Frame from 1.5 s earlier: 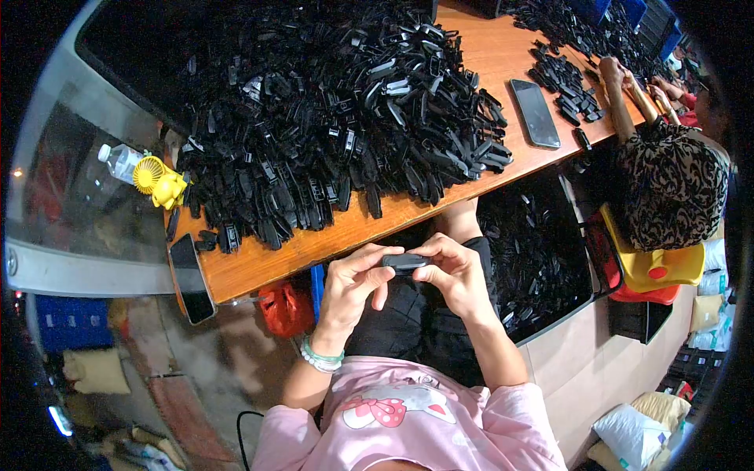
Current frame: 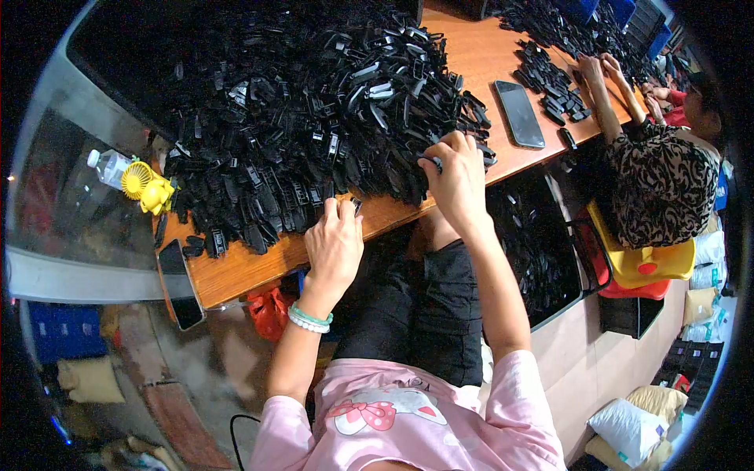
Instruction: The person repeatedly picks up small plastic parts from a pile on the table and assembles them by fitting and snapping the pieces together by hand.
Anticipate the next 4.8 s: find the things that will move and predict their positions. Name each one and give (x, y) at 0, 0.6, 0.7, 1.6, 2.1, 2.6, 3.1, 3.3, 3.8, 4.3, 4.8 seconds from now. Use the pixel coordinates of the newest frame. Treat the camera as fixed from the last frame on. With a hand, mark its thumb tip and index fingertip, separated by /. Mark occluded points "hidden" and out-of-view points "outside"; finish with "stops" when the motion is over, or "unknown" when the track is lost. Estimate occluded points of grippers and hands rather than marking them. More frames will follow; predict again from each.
black plastic clip insert: (356, 205) (399, 238) (401, 236) (382, 256) (378, 331) (371, 326) hidden hidden hidden hidden hidden
black plastic clip cover: (434, 162) (456, 198) (459, 202) (397, 256) (386, 333) (375, 324) hidden hidden hidden hidden hidden
left hand: (358, 214)/(347, 201) (396, 250)/(392, 231) (397, 249)/(394, 229) (373, 269)/(364, 247) (382, 337)/(382, 329) (371, 328)/(375, 316) (326, 251)/(287, 213) (323, 260)/(284, 221) (320, 254)/(280, 223) (307, 245)/(276, 223) (345, 292)/(344, 288)
right hand: (429, 155)/(430, 147) (453, 204)/(452, 180) (456, 209)/(455, 186) (398, 271)/(393, 241) (387, 346)/(388, 325) (384, 326)/(387, 321) (386, 211)/(387, 207) (385, 205)/(387, 201) (389, 215)/(392, 208) (386, 250)/(382, 241) (347, 275)/(341, 275)

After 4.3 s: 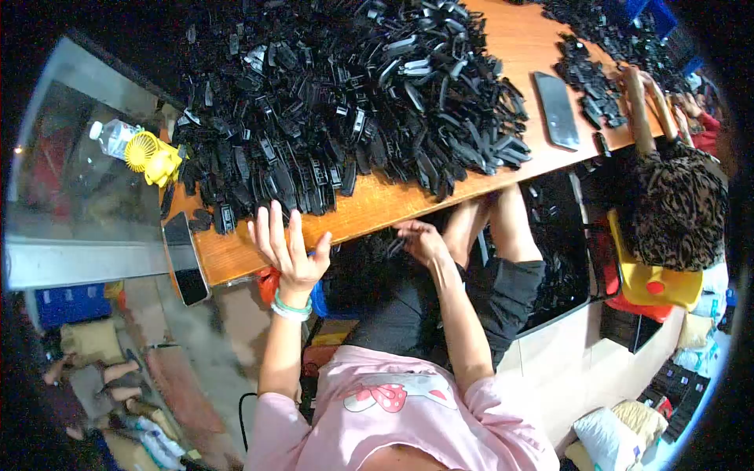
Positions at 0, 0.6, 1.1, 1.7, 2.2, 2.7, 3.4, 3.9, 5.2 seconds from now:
black plastic clip cover: hidden hidden hidden hidden hidden hidden (345, 266) (304, 275) (317, 287)
black plastic clip insert: hidden hidden hidden hidden hidden hidden (181, 236) (195, 223) (301, 294)
left hand: (323, 230)/(291, 206) (358, 276)/(357, 271) (310, 248)/(307, 230) (293, 214)/(260, 192) (295, 224)/(263, 203) (289, 225)/(262, 205) (232, 227)/(225, 219) (193, 227)/(187, 218) (308, 294)/(299, 276)
right hand: (402, 232)/(399, 222) (362, 258)/(354, 257) (376, 239)/(374, 238) (399, 184)/(401, 183) (396, 170)/(399, 170) (396, 177)/(400, 178) (345, 270)/(340, 254) (298, 282)/(293, 263) (331, 293)/(309, 269)

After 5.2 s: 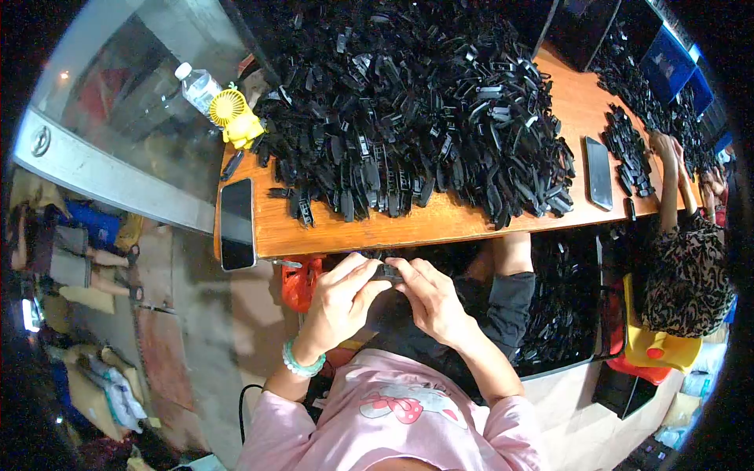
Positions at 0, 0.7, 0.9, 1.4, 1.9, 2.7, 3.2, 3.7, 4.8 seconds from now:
black plastic clip insert: hidden hidden (303, 219) (351, 228) (392, 253) (407, 274) (408, 281) hidden hidden
black plastic clip cover: hidden hidden hidden (491, 157) (427, 259) (417, 276) (411, 278) hidden hidden
black plastic clip insert: hidden hidden hidden hidden hidden hidden hidden (339, 215) (436, 276)
left hand: (381, 277)/(377, 259) (367, 260)/(365, 245) (316, 212)/(302, 214) (355, 233)/(345, 234) (399, 261)/(402, 245) (409, 280)/(402, 265) (405, 279)/(406, 260) (356, 208)/(337, 207) (439, 287)/(438, 261)
right hand: (397, 282)/(389, 253) (402, 278)/(399, 266) (432, 255)/(431, 244) (486, 143)/(501, 144) (419, 269)/(421, 247) (418, 282)/(418, 263) (410, 288)/(420, 261) (444, 258)/(449, 248) (454, 282)/(457, 257)

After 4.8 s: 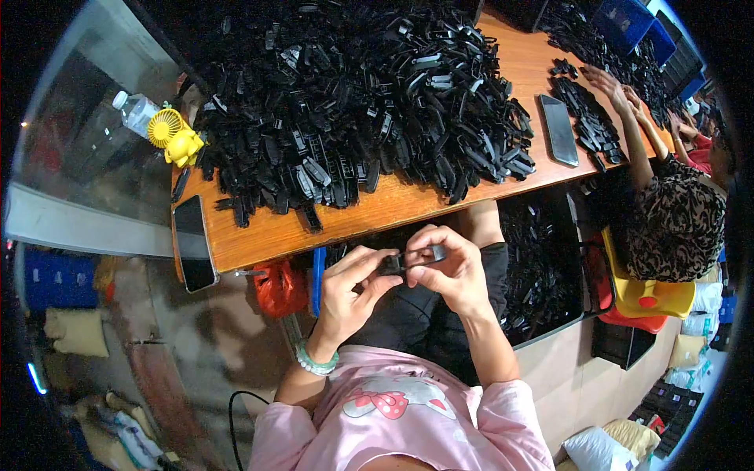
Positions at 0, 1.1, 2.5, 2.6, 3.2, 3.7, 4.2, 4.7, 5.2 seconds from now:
black plastic clip cover: (424, 256) (403, 259) hidden hidden hidden hidden hidden hidden hidden
black plastic clip cover: hidden hidden hidden hidden hidden (539, 127) (329, 221) (367, 235) (369, 225)
left hand: (397, 275)/(392, 249) (395, 261)/(395, 240) (495, 186)/(508, 154) (485, 187)/(496, 152) unknown
right hand: (411, 269)/(410, 241) (406, 273)/(410, 240) (514, 121)/(517, 101) (498, 119)/(501, 98) (509, 130)/(512, 116) (533, 130)/(537, 123) (342, 230)/(322, 207) (375, 242)/(362, 218) (369, 235)/(367, 208)

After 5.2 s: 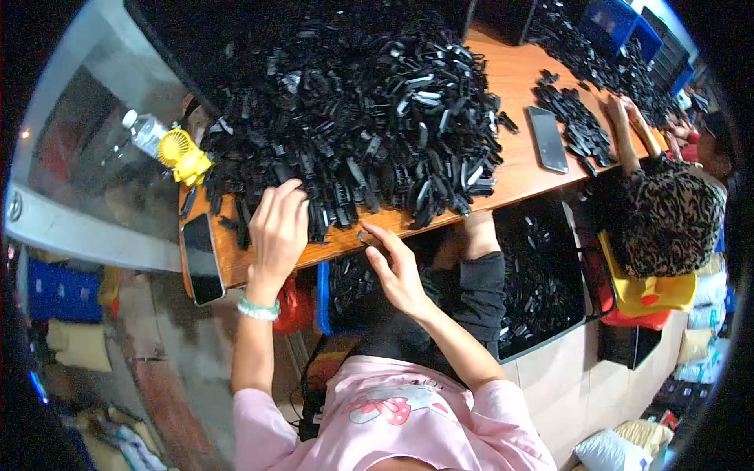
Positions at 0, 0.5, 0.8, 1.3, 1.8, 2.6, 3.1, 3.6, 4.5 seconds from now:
black plastic clip cover: (369, 238) (389, 269) (388, 274) (383, 282) hidden hidden hidden hidden hidden
black plastic clip insert: hidden (373, 271) (379, 274) (380, 286) hidden hidden hidden hidden hidden
black plastic clip insert: hidden hidden hidden hidden hidden hidden (307, 241) (309, 251) (372, 277)
black plastic clip cover: hidden hidden hidden hidden hidden hidden hidden (444, 170) (400, 271)
left hand: (303, 201)/(302, 194) (372, 280)/(370, 258) (376, 282)/(367, 265) (374, 285)/(377, 269) (314, 247)/(311, 239) (310, 240)/(307, 234) (308, 245)/(305, 239) (304, 256)/(302, 251) (378, 283)/(376, 262)
right hand: (369, 247)/(366, 222) (390, 280)/(381, 250) (390, 286)/(383, 254) (384, 291)/(388, 259) (400, 267)/(402, 259) outside/(590, 412) (557, 257)/(499, 245) (435, 164)/(445, 162) (403, 283)/(391, 253)

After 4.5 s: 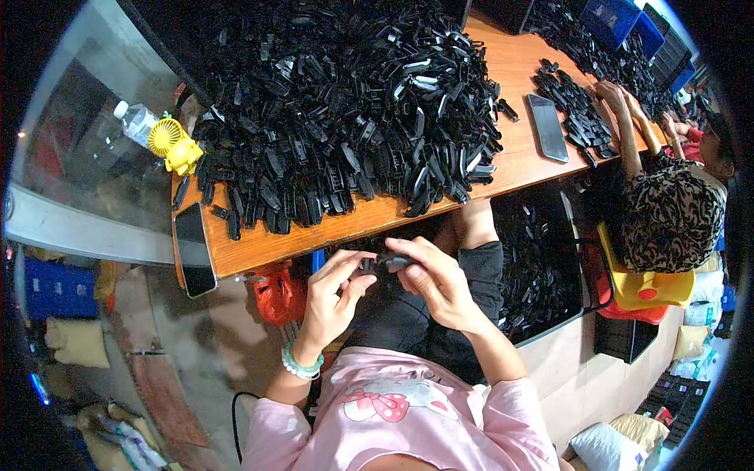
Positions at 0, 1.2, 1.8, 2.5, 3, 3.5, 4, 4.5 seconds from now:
black plastic clip cover: (397, 260) (366, 271) hidden hidden hidden hidden hidden hidden
black plastic clip insert: hidden hidden (289, 215) (350, 230) (379, 255) (376, 264) (374, 271) hidden
black plastic clip cover: hidden hidden hidden (458, 158) (402, 247) (386, 262) (377, 266) hidden
left hand: (373, 272)/(371, 250) (361, 274)/(359, 255) (295, 205)/(285, 203) (342, 236)/(342, 233) (387, 264)/(383, 242) (379, 269)/(369, 250) (375, 267)/(373, 243) (307, 219)/(294, 210)
right hand: (400, 272)/(388, 241) (373, 283)/(374, 253) (384, 268)/(381, 256) (442, 152)/(455, 151) (409, 252)/(400, 227) (394, 275)/(383, 244) (383, 275)/(383, 239) (385, 262)/(386, 251)

